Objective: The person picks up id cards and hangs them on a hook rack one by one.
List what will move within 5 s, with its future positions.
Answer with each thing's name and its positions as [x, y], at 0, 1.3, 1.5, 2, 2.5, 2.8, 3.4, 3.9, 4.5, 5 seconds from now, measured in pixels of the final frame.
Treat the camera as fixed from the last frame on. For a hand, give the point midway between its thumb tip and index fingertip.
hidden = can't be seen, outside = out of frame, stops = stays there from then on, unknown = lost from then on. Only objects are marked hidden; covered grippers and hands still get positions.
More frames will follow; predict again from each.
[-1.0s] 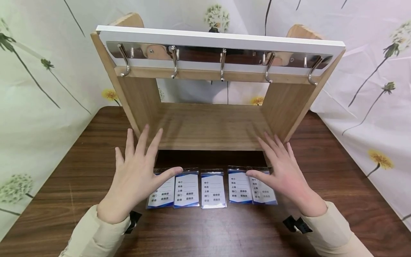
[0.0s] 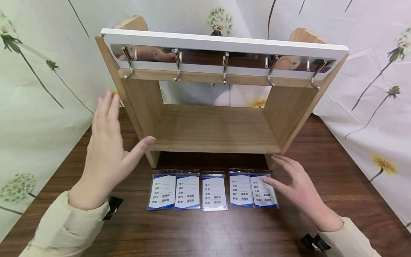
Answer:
blue and white ID card in clear sleeve: [264, 190] [264, 190] [264, 190] [264, 190] [264, 190] [264, 190] [266, 192] [268, 189] [272, 176] [279, 163]
left hand: [126, 117] [82, 38] [77, 31] [93, 23] [100, 33] stops
right hand: [260, 168] [256, 180] [255, 182] [254, 183] [254, 184] [255, 184] [259, 181] [264, 172] [272, 161] [281, 149]

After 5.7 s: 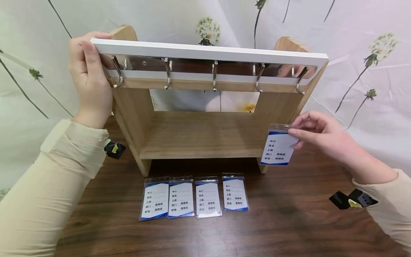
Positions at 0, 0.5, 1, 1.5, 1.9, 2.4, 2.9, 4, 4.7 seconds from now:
blue and white ID card in clear sleeve: [279, 145] [285, 129] [290, 118] [292, 116] [292, 117] [296, 120] [286, 112] stops
right hand: [283, 132] [292, 116] [298, 101] [299, 96] [299, 97] [298, 96] [293, 92] [297, 111] [295, 132]

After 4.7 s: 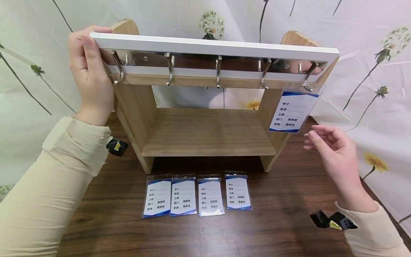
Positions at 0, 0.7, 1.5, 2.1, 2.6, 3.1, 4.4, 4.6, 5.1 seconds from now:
right hand: [302, 131] [267, 156] [236, 172] [233, 177] [232, 179] [231, 184] stops

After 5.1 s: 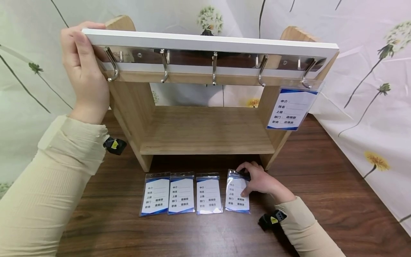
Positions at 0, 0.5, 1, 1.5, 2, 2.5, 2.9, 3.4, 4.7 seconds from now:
blue and white ID card in clear sleeve: [238, 191] [239, 191] [241, 188] [242, 184] [244, 176] [246, 172] [247, 164] [249, 158] [251, 126]
right hand: [231, 183] [234, 179] [236, 172] [237, 168] [240, 164] [243, 158] [243, 150] [244, 143] [253, 106]

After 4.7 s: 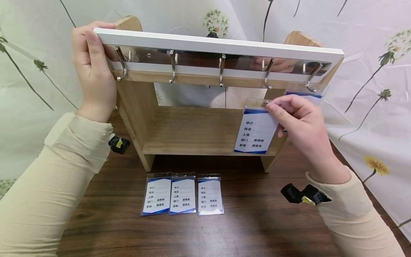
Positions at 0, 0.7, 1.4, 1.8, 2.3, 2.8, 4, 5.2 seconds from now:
blue and white ID card in clear sleeve: [257, 127] [260, 113] [260, 112] [256, 110] stops
right hand: [259, 108] [263, 89] [260, 86] [260, 87] [260, 98] [254, 119] [245, 141] [233, 152]

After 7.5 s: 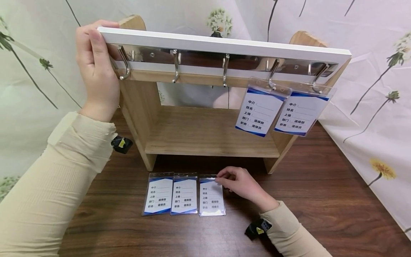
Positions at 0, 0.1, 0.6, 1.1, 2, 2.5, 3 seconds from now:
right hand: [208, 180] [207, 180] [206, 182] [206, 182] [205, 185] [205, 186] [204, 190]

